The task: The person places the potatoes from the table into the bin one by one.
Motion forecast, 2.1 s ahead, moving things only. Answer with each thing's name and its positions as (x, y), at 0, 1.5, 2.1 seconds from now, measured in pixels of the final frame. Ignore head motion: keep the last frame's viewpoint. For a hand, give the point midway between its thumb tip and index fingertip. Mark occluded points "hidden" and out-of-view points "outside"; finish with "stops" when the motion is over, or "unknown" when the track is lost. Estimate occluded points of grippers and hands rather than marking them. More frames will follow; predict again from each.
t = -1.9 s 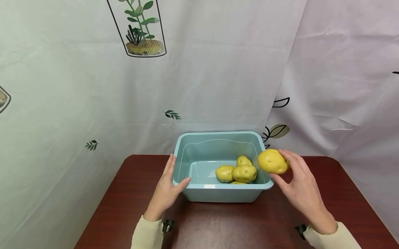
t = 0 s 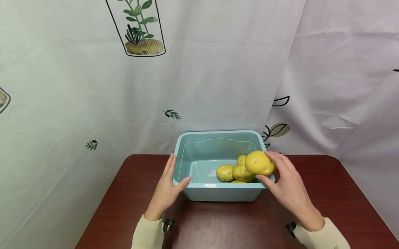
yellow potato: (260, 164) (250, 178) (250, 178)

